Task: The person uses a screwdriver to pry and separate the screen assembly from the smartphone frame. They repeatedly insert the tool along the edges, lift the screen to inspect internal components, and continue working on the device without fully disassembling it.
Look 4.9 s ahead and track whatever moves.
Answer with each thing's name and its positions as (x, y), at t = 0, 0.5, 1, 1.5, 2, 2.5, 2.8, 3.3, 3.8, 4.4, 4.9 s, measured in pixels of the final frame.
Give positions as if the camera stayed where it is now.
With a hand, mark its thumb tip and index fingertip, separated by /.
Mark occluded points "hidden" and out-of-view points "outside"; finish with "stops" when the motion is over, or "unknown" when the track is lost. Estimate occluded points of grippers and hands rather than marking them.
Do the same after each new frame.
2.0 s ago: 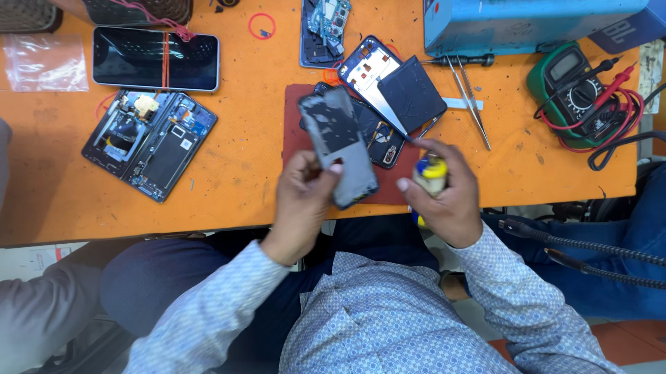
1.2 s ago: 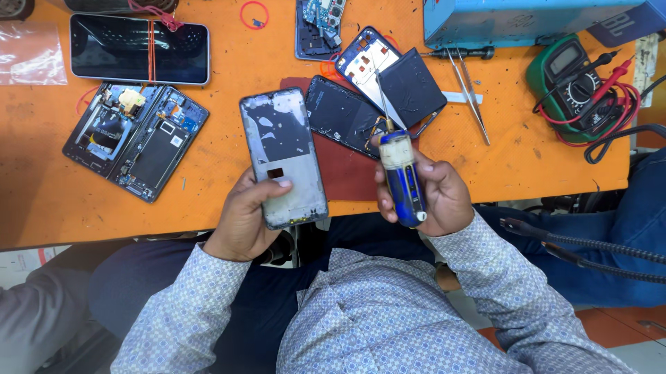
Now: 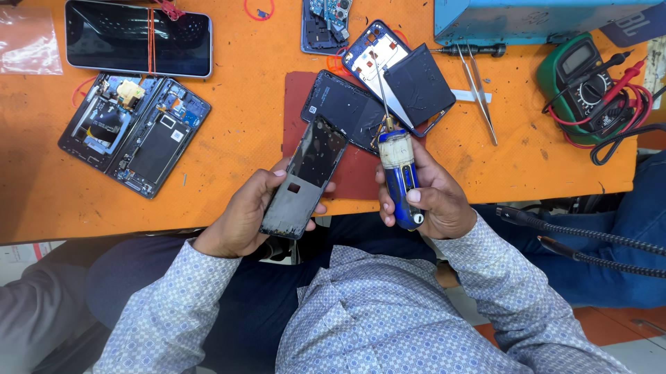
gray and black smartphone frame: (305, 177) (298, 181) (293, 177) (291, 166) stops
blue and yellow electric screwdriver: (401, 178) (404, 189) (417, 213) (418, 212) (419, 213) (418, 216) (417, 216) (415, 216) stops
left hand: (278, 167)/(318, 159) (263, 167)/(308, 173) (260, 182)/(293, 153) (244, 155)/(290, 149) (249, 155)/(292, 149) (243, 153)/(287, 144) (241, 153)/(284, 145) stops
right hand: (413, 194)/(390, 131) (403, 201)/(392, 147) (416, 228)/(403, 185) (417, 229)/(401, 183) (417, 229)/(399, 183) (419, 230)/(399, 187) (419, 230)/(399, 187) (417, 230)/(398, 187) (415, 231)/(397, 189) stops

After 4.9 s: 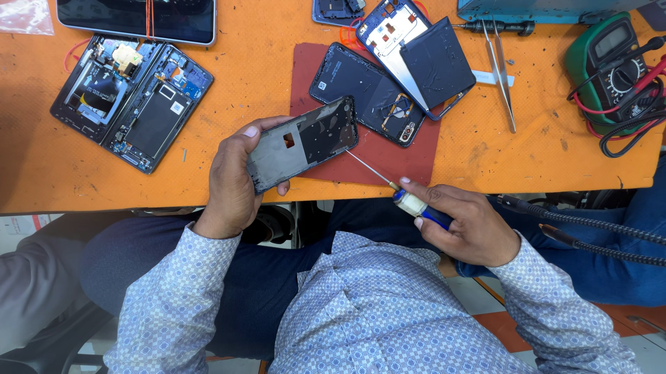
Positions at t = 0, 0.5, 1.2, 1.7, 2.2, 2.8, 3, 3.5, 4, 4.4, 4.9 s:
blue and yellow electric screwdriver: (421, 209) (420, 209) (420, 210) (420, 208) (418, 209) (412, 210) (409, 211) (406, 212) (402, 214) stops
right hand: (422, 225)/(405, 179) (420, 225)/(403, 179) (419, 225)/(402, 179) (418, 223)/(403, 179) (418, 224)/(400, 180) (414, 226)/(394, 183) (411, 226)/(392, 183) (408, 227)/(389, 185) (404, 228)/(383, 187) stops

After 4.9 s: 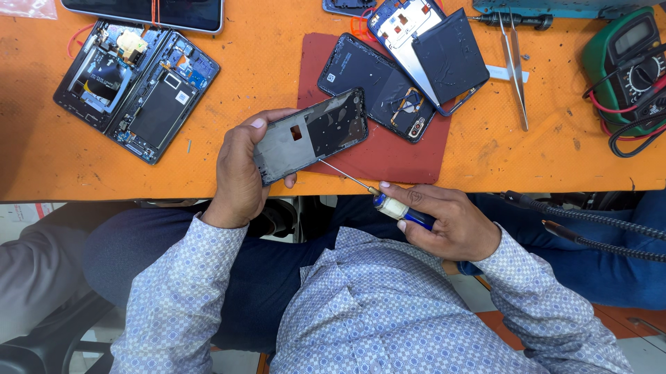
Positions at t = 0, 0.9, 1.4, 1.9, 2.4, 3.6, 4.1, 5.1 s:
gray and black smartphone frame: (310, 136) (310, 134) (312, 135) (311, 136) (312, 136) (309, 129) (303, 107) (339, 157)
blue and yellow electric screwdriver: (403, 211) (400, 212) (396, 214) (390, 217) (384, 221) (369, 226) (406, 195) (506, 132)
left hand: (253, 120)/(295, 115) (254, 120)/(296, 115) (254, 120)/(296, 114) (253, 121)/(295, 113) (255, 123)/(296, 116) (248, 119)/(292, 108) (237, 112)/(281, 92) (254, 119)/(319, 138)
right hand: (407, 227)/(385, 185) (404, 227)/(382, 187) (401, 230)/(377, 188) (395, 232)/(371, 192) (389, 236)/(365, 196) (372, 240)/(347, 201) (404, 210)/(407, 168) (387, 168)/(387, 151)

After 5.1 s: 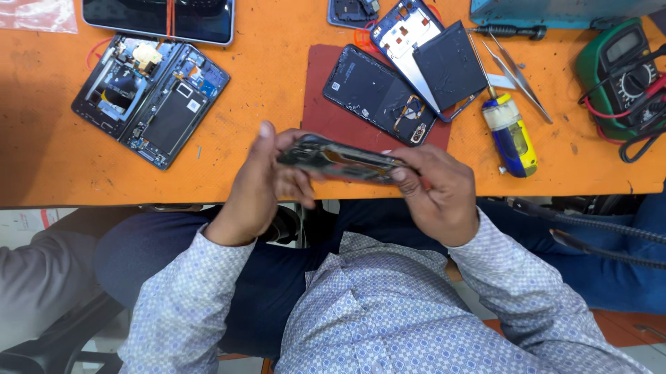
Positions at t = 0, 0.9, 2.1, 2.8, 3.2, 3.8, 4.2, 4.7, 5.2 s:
gray and black smartphone frame: (343, 160) (347, 177) (315, 136) (303, 139) (303, 140) (309, 142) (321, 150) (310, 150) (306, 164)
left hand: (261, 123)/(323, 141) (314, 158)/(322, 141) (318, 169)/(319, 155) (329, 176)/(339, 174) (330, 176)/(342, 176) (322, 164)/(335, 154) (319, 160)/(336, 159) (325, 170)/(330, 125) (259, 146)/(328, 114)
right hand: (391, 171)/(390, 155) (391, 182)/(379, 173) (386, 197)/(365, 176) (380, 199)/(361, 178) (384, 195)/(363, 178) (377, 204)/(357, 180) (371, 204)/(356, 182) (340, 206)/(352, 187) (325, 241)/(328, 221)

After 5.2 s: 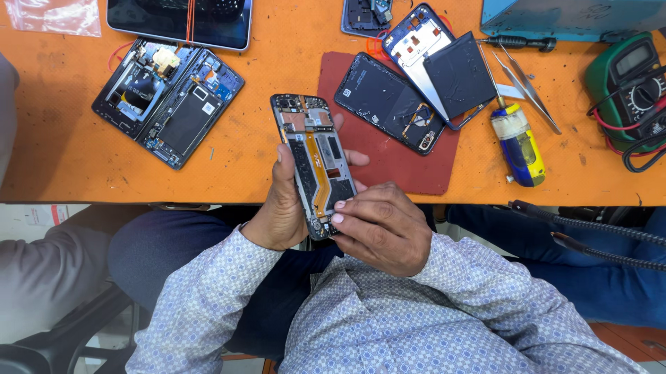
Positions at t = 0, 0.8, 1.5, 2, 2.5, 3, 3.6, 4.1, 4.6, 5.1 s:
gray and black smartphone frame: (315, 165) (321, 164) (294, 159) (292, 160) (292, 161) (289, 160) (293, 159) (291, 158) (293, 158) (299, 139)
left hand: (272, 146)/(338, 118) (282, 153)/(343, 117) (291, 163)/(304, 131) (298, 156)/(304, 134) (292, 152)/(313, 125) (287, 144)/(309, 112) (287, 143)/(315, 113) (289, 144)/(311, 113) (289, 144)/(314, 113) (248, 149)/(286, 110)
right hand: (332, 242)/(336, 222) (324, 233)/(322, 220) (326, 240)/(330, 203) (329, 234)/(329, 205) (321, 239)/(327, 213) (313, 232)/(319, 215) (312, 237)/(317, 216) (314, 233)/(320, 216) (316, 236)/(320, 214) (342, 204)/(350, 180)

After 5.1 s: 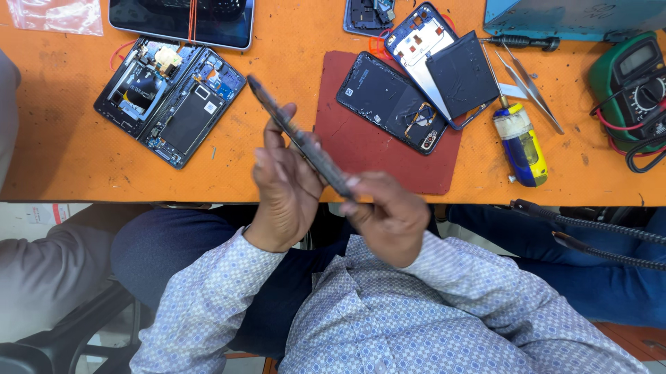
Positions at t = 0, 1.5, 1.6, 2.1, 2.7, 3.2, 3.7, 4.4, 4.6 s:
gray and black smartphone frame: (301, 139) (309, 135) (311, 136) (312, 139) (295, 146) (298, 146) (299, 149) (317, 139) (300, 155)
left hand: (249, 149)/(288, 110) (331, 167)/(345, 135) (333, 167)/(347, 138) (335, 174)/(347, 146) (287, 144)/(322, 103) (288, 146)/(326, 106) (293, 146)/(336, 122) (302, 162)/(319, 126) (310, 164)/(326, 119)
right hand: (343, 204)/(352, 180) (375, 196)/(371, 179) (378, 195)/(373, 180) (383, 194)/(375, 186) (333, 220)/(343, 209) (334, 223)/(344, 212) (341, 220)/(333, 218) (354, 203)/(370, 189) (374, 188)/(371, 177)

